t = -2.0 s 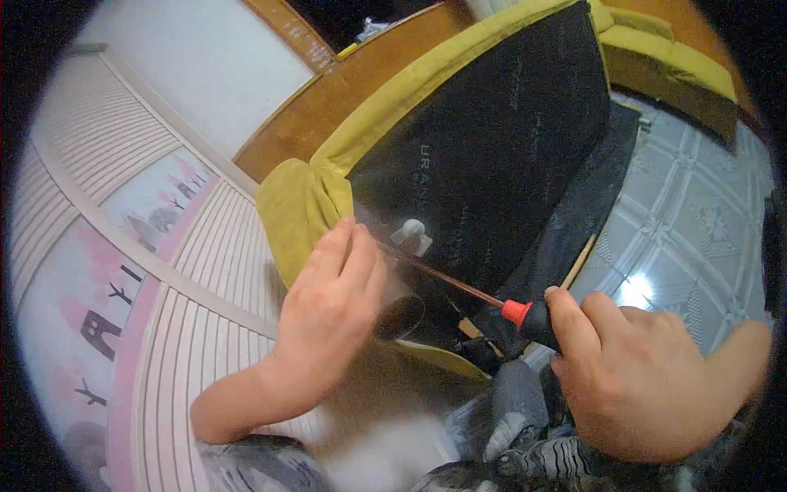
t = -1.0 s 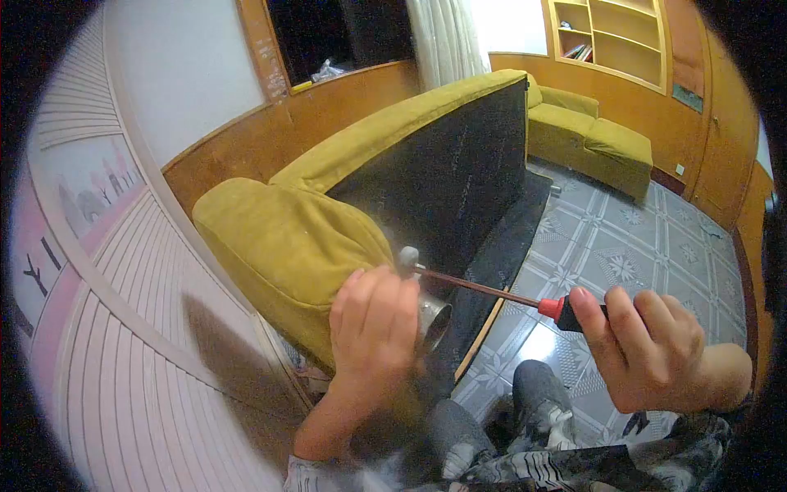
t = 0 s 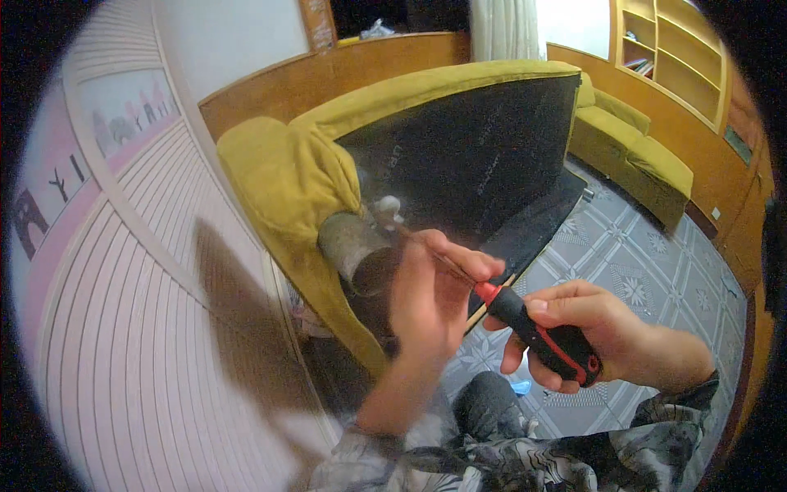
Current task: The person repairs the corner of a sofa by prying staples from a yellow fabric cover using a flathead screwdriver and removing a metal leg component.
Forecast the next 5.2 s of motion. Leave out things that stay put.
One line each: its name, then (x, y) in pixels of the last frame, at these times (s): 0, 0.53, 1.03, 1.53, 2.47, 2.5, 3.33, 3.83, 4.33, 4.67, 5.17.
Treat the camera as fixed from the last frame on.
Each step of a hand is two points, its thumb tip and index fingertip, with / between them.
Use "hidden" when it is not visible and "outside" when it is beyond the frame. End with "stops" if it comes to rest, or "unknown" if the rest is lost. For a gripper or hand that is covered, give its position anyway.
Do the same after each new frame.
red and black screwdriver: (488, 293) (500, 271) (487, 273) (496, 263) (490, 267) (489, 269) (484, 273) (484, 267) (485, 261) (477, 259) (479, 250)
left hand: (409, 240)/(449, 231) (415, 238)/(443, 232) (405, 223)/(424, 227) (407, 218)/(426, 214) (397, 216)/(416, 221) (397, 216)/(411, 216) (393, 224)/(421, 219) (399, 225)/(418, 217) (398, 219)/(423, 216) (394, 219)/(417, 215) (390, 214)/(413, 212)
right hand: (537, 305)/(504, 328) (565, 309)/(538, 263) (555, 317)/(543, 279) (554, 310)/(552, 273) (547, 322)/(546, 273) (546, 324)/(545, 275) (541, 318)/(556, 268) (538, 318)/(531, 288) (544, 311)/(537, 276) (540, 299)/(540, 259) (539, 293)/(529, 282)

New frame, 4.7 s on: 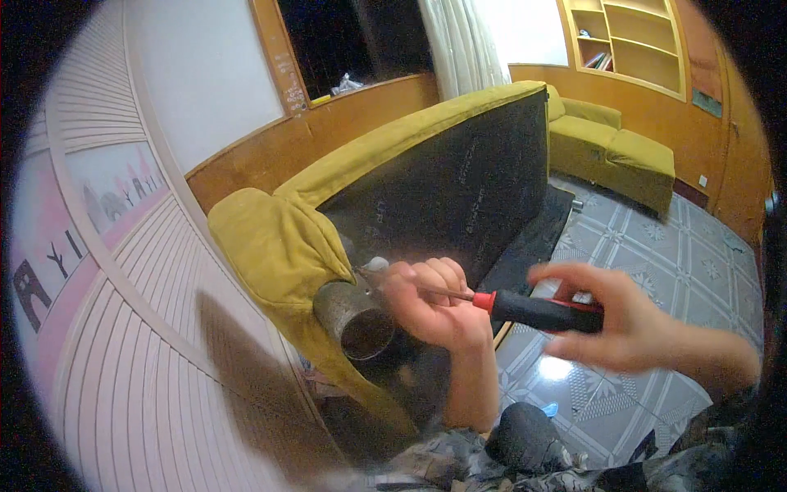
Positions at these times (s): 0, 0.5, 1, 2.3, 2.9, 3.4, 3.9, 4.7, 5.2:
yellow fabric armrest cover: (278, 250) (278, 250) (278, 250) (259, 225) (251, 226) (253, 222) (251, 224) (259, 221) (262, 213)
left hand: (397, 276)/(418, 269) (391, 272)/(413, 266) (335, 382)/(334, 374) (332, 267)/(335, 259) (334, 266)/(338, 259) (335, 267)/(340, 258) (327, 270)/(336, 260) (317, 261)/(335, 260) (312, 259)/(331, 259)
right hand: (552, 327)/(545, 288) (550, 322)/(538, 312) (548, 324)/(534, 317) (553, 322)/(548, 311) (552, 328)/(553, 316) (542, 339)/(544, 320) (555, 322)/(547, 297) (534, 320)/(533, 327) (534, 305)/(543, 320)

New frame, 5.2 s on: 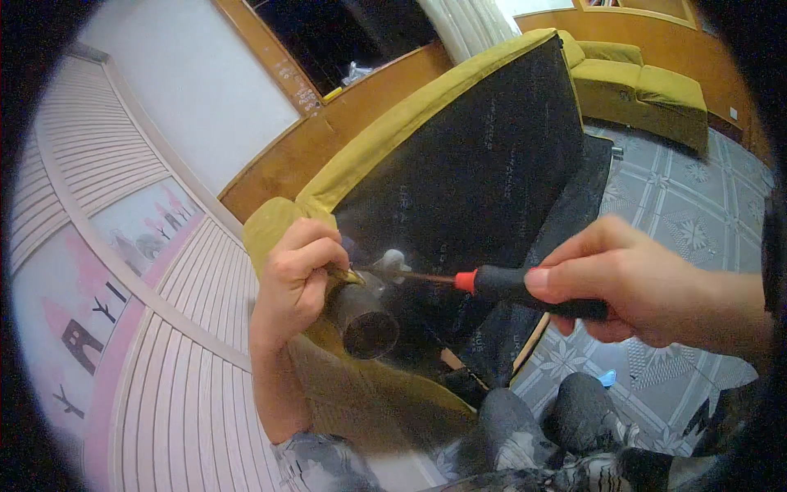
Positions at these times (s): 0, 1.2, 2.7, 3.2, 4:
red and black screwdriver: (467, 282) (455, 292) (465, 266) (444, 273) (559, 298)
yellow fabric armrest cover: (273, 231) (276, 235) (261, 253) (312, 244) (291, 254)
left hand: (322, 267)/(338, 264) (322, 267)/(339, 264) (312, 267)/(334, 238) (300, 265)/(311, 220) (289, 280)/(288, 250)
right hand: (534, 296)/(551, 310) (518, 322)/(520, 309) (528, 316)/(544, 266) (508, 313)/(513, 276) (594, 321)/(593, 316)

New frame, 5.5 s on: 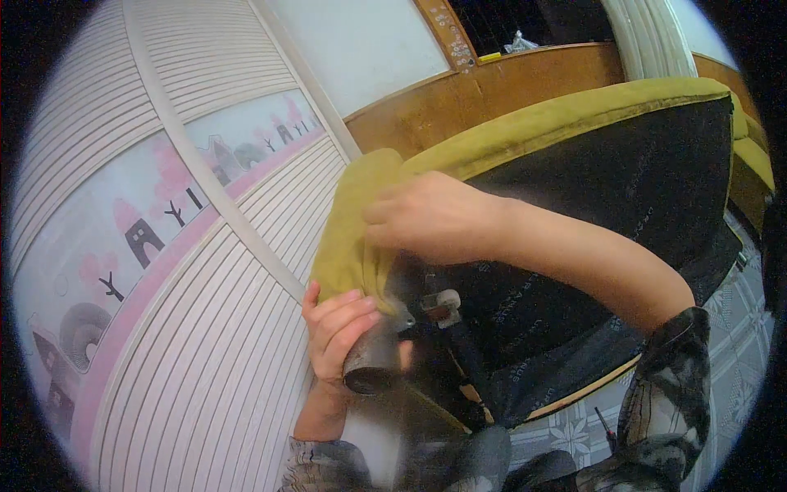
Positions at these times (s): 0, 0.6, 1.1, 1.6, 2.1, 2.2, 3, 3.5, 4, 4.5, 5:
yellow fabric armrest cover: (354, 240) (360, 239) (358, 229) (369, 250) (368, 240) (370, 241) (368, 243) (370, 238) (382, 234) (382, 234) (392, 233)
left hand: (409, 338)/(372, 320) (409, 341)/(375, 323) (412, 335)/(379, 320) (404, 347)/(362, 335) (413, 346)/(372, 327) (410, 345)/(370, 328) (422, 338)/(376, 319) (417, 344)/(372, 328) (407, 372)/(368, 361) (517, 396)/(519, 385) (364, 329)/(326, 300)
right hand: (400, 244)/(390, 239) (423, 265)/(415, 259) (407, 263)/(400, 254) (555, 264)/(558, 257) (409, 225)/(405, 249) (403, 226)/(404, 248) (389, 177)/(403, 145) (399, 241)/(387, 214) (495, 307)/(498, 301) (417, 346)/(422, 335) (439, 346)/(464, 297)

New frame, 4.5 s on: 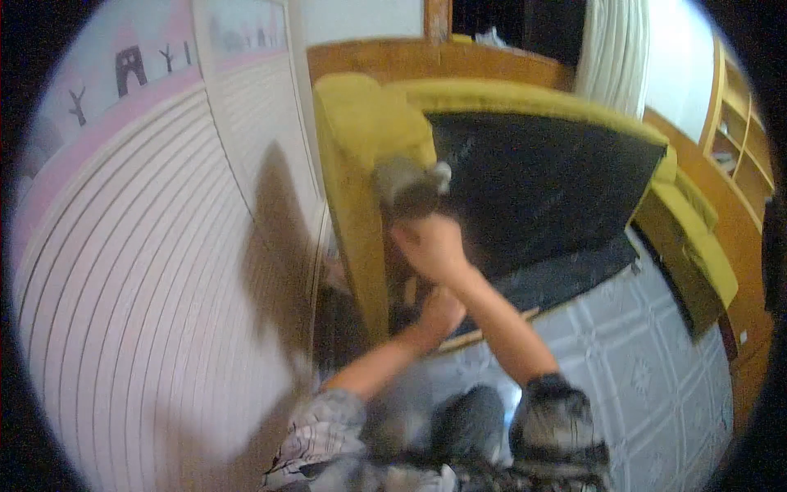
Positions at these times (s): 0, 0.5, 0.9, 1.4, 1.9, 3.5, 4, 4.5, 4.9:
yellow fabric armrest cover: (369, 135) (381, 132) (379, 136) (381, 129) (373, 125) (393, 118) stops
small metal screw: hidden hidden hidden hidden hidden hidden hidden (532, 442) (473, 448)
left hand: (465, 299)/(467, 289) (362, 196)/(322, 168) (371, 199)/(331, 170) (398, 187)/(342, 158) (395, 191)/(348, 158) (378, 165)/(370, 158) unknown
right hand: (395, 228)/(398, 221) (413, 232)/(448, 187) (382, 205)/(450, 178) (403, 194)/(443, 171) (413, 169)/(433, 166) (542, 461)/(545, 460) (521, 475)/(523, 475) (518, 443)/(521, 445) (463, 457)/(469, 453)

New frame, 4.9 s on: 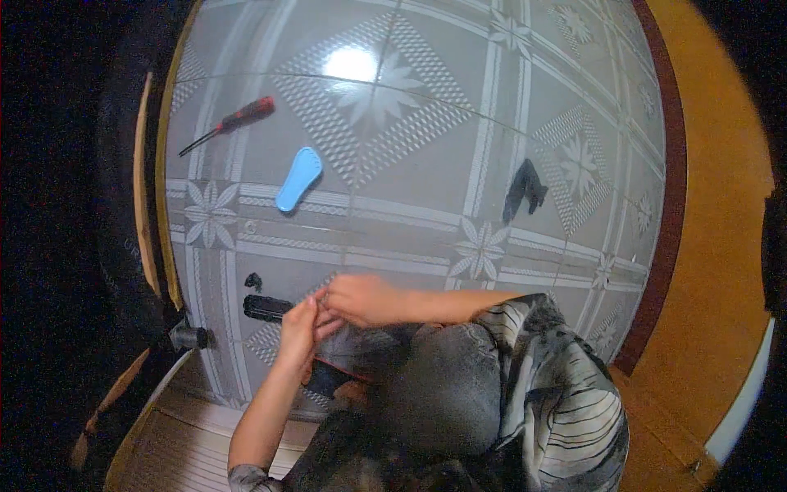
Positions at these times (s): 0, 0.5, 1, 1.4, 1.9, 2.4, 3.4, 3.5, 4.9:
red and black screwdriver: (228, 124) (219, 128) (227, 147) (301, 314) (287, 310) (105, 368) hidden hidden hidden
small metal screw: (327, 285) (284, 305) (246, 323) (219, 336) (205, 341) hidden hidden hidden hidden
left hand: (308, 297)/(322, 294) (285, 326)/(296, 322) (241, 353)/(247, 345) (208, 339)/(213, 332) (194, 347)/(200, 337) unknown
right hand: (337, 312)/(331, 300) (271, 126)/(258, 97) (263, 163)/(264, 143) (338, 317)/(324, 297) (327, 319)/(309, 295) (161, 430)/(123, 395) unknown

